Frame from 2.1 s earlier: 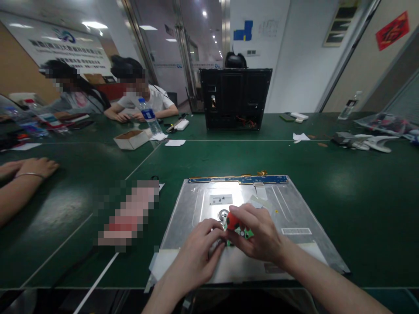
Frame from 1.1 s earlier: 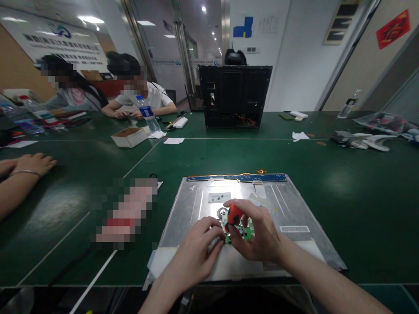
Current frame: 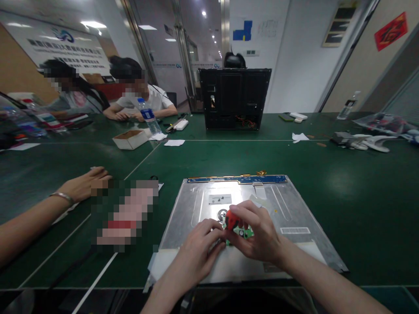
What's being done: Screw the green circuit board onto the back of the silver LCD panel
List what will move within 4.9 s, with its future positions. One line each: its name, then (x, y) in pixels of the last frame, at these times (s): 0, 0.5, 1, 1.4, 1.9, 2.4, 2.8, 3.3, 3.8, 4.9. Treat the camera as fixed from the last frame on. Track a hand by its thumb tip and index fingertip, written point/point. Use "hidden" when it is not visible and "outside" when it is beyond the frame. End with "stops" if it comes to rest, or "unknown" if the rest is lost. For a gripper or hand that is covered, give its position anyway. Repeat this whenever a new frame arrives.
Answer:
right hand: (228, 233)/(229, 211) (227, 234)/(229, 211) (231, 233)/(230, 209) (229, 231)/(227, 204) (227, 233)/(226, 210) (229, 235)/(232, 208) (235, 232)/(235, 204) (230, 230)/(230, 201) stops

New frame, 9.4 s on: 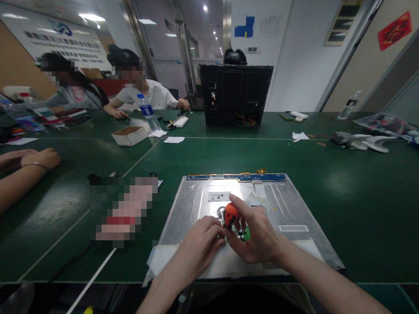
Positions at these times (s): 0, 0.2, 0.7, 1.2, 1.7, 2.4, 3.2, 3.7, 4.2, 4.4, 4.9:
right hand: (229, 230)/(229, 197) (228, 230)/(227, 196) (227, 230)/(228, 196) (228, 229)/(229, 200) (229, 228)/(230, 192) (232, 227)/(233, 186) (228, 227)/(230, 196) (231, 229)/(230, 198) (227, 230)/(224, 205) (230, 229)/(227, 202) (230, 229)/(229, 203)

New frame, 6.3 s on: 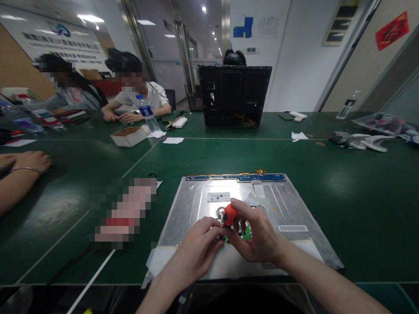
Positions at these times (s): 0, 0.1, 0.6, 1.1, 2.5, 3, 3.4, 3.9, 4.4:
orange and black screwdriver: (229, 216) (229, 217) (228, 217) (229, 216) (272, 175) (267, 175) (273, 175) stops
left hand: (218, 241)/(227, 239) (218, 241)/(227, 239) (218, 242)/(229, 238) (218, 240)/(228, 239) (209, 203)/(210, 202) (215, 195)/(214, 200) (242, 201)/(246, 205) (256, 206)/(256, 208) (260, 212)/(257, 210)
right hand: (230, 229)/(230, 202) (230, 229)/(230, 202) (229, 228)/(229, 202) (227, 229)/(228, 203) (272, 172)/(280, 159) (267, 169)/(271, 163) (272, 169)/(275, 163) stops

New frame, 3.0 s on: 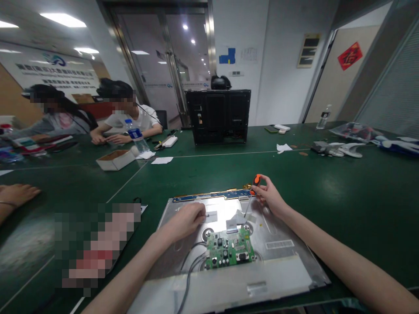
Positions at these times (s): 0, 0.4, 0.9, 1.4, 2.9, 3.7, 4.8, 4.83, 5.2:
orange and black screwdriver: (253, 191) (259, 191) (258, 193) (258, 193) (257, 195) (258, 195) (255, 201) stops
left hand: (203, 217)/(202, 222) (229, 221)/(233, 225) (245, 225)/(245, 227) (249, 231)/(246, 229) (246, 230)/(248, 231) stops
right hand: (251, 185)/(257, 178) (256, 185)/(261, 178) (256, 187)/(262, 179) (256, 188)/(262, 179) (255, 189)/(260, 179) (255, 192)/(263, 175) (253, 206)/(260, 180) stops

